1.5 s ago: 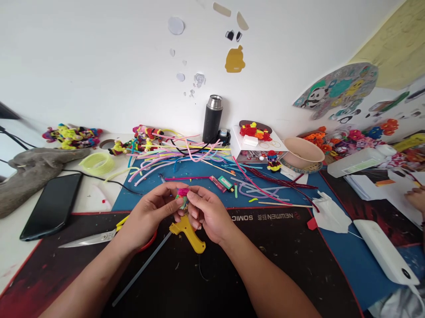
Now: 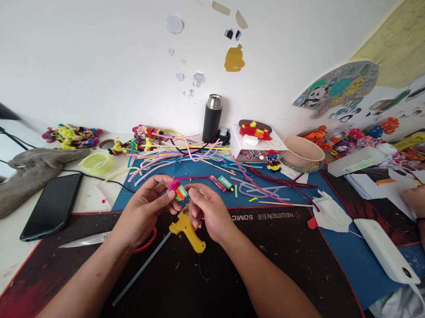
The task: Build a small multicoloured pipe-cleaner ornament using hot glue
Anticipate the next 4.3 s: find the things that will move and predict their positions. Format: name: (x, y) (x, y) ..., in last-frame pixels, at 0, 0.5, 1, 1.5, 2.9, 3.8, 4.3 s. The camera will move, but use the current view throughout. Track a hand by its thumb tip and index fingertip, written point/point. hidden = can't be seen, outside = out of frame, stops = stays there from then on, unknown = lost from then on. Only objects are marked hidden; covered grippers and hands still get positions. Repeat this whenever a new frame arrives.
left hand: (180, 192)/(174, 184) (179, 192)/(175, 181) (181, 193)/(177, 185) (182, 194)/(176, 182) (185, 194)/(181, 187) (187, 197)/(184, 190) (187, 196)/(184, 188)
right hand: (189, 187)/(183, 191) (184, 190)/(182, 192) (184, 191)/(187, 193) (185, 192)/(190, 191) stops

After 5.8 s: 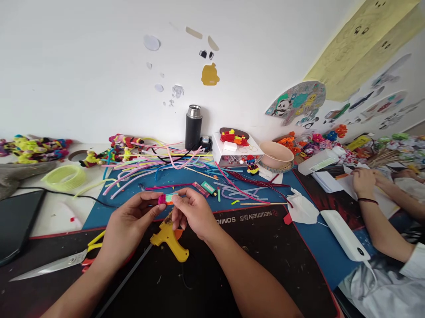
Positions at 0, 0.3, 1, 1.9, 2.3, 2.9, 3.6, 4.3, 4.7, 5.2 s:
left hand: (168, 204)/(161, 198) (169, 206)/(164, 201) (171, 206)/(165, 201) (169, 204)/(165, 199) (168, 204)/(165, 197) (169, 204)/(165, 200) (168, 204)/(167, 200) (156, 197)/(159, 192) stops
right hand: (171, 194)/(173, 199) (173, 193)/(175, 200) (172, 194)/(176, 201) (171, 194)/(176, 201) (171, 194)/(176, 201) (171, 194)/(176, 201) (169, 195)/(175, 202) (178, 176)/(186, 186) (189, 171)/(188, 174) (200, 170)/(201, 162)

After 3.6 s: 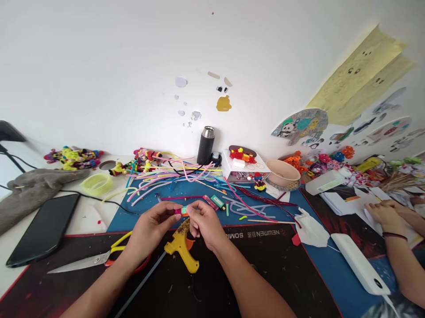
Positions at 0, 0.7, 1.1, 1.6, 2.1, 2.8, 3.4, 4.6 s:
small multicoloured pipe-cleaner ornament: (182, 211) (177, 204) (177, 203) (179, 206) (180, 207) (180, 206) (171, 200) (176, 204)
purple pipe cleaner: hidden hidden hidden hidden hidden hidden (212, 188) (219, 234)
left hand: (184, 213)/(182, 209) (174, 206)/(174, 202) (174, 206)/(174, 202) (176, 208)/(176, 206) (178, 211)/(177, 207) (178, 209)/(176, 206) (170, 200)/(167, 198) (175, 205)/(174, 201)
right hand: (186, 205)/(188, 212) (193, 189)/(198, 198) (201, 184)/(200, 187) (210, 183)/(211, 176) (211, 182)/(211, 183) (218, 169)/(217, 176) (217, 172)/(216, 182) (217, 187)/(218, 201)

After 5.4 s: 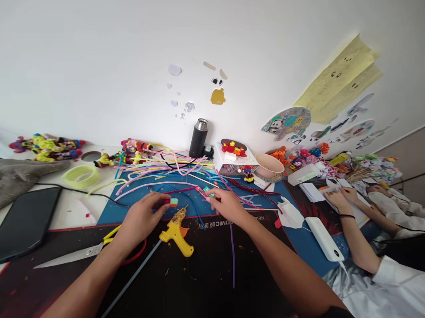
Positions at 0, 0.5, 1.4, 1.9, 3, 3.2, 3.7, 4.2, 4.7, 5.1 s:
small multicoloured pipe-cleaner ornament: (172, 202) (174, 203) (175, 204) (178, 205) (180, 209) (181, 209) (182, 211) (182, 212) (180, 208) (179, 205)
purple pipe cleaner: hidden hidden hidden hidden hidden hidden hidden (151, 127) (186, 182) (227, 228)
left hand: (170, 202)/(170, 201) (171, 203)/(172, 203) (170, 205)/(176, 204) (172, 207)/(179, 205) (176, 209)/(182, 207) (176, 210)/(182, 207) (177, 213)/(184, 211) (178, 213)/(184, 211) (177, 209)/(179, 208) (177, 208)/(178, 206)
right hand: (207, 197)/(204, 196) (187, 194)/(190, 193) (174, 167)/(176, 169) (178, 162)/(176, 162) (171, 158)/(170, 155) (168, 160)/(167, 161) (169, 156)/(168, 157) (164, 124)/(170, 131) (186, 161)/(195, 166) (218, 208)/(222, 212)

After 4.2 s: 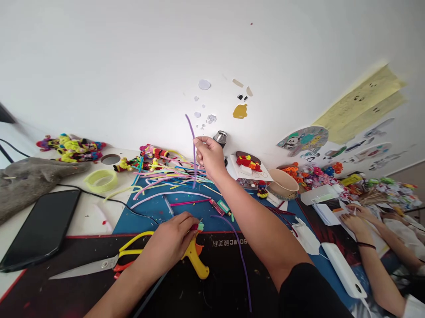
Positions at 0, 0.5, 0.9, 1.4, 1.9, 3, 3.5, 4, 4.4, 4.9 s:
purple pipe cleaner: (241, 252) (241, 252) (241, 252) (242, 257) (245, 225) (236, 213) stops
purple pipe cleaner: (195, 148) (236, 211) (248, 252) (247, 253) (247, 229) (242, 221) stops
left hand: (195, 228)/(201, 226) (195, 224)/(196, 223) (195, 223)/(194, 220) (196, 222)/(193, 219) (195, 221)/(194, 220) (194, 223)/(198, 221) (196, 223)/(198, 223) stops
right hand: (192, 137)/(195, 143) (213, 178)/(219, 182) (233, 226)/(237, 230) (228, 230)/(231, 232) (233, 204)/(236, 208) (198, 163)/(194, 160) (196, 173)/(195, 166) (199, 163)/(198, 164) (201, 164)/(198, 166) (201, 167)/(199, 167)

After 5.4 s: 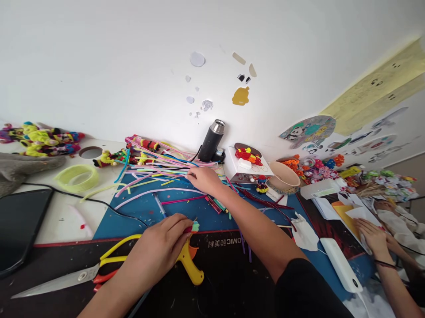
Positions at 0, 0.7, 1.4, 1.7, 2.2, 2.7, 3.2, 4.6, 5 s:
pair of pale pink pipe cleaners: hidden hidden hidden hidden hidden hidden hidden (172, 151) (202, 132)
right hand: (187, 175)/(188, 179) (192, 167)/(191, 169) (181, 175)/(181, 178) (176, 168)/(174, 166) (181, 172)/(182, 176) (175, 169)/(174, 163) (177, 166)/(176, 168) (174, 156)/(173, 157) (197, 120)/(199, 129)

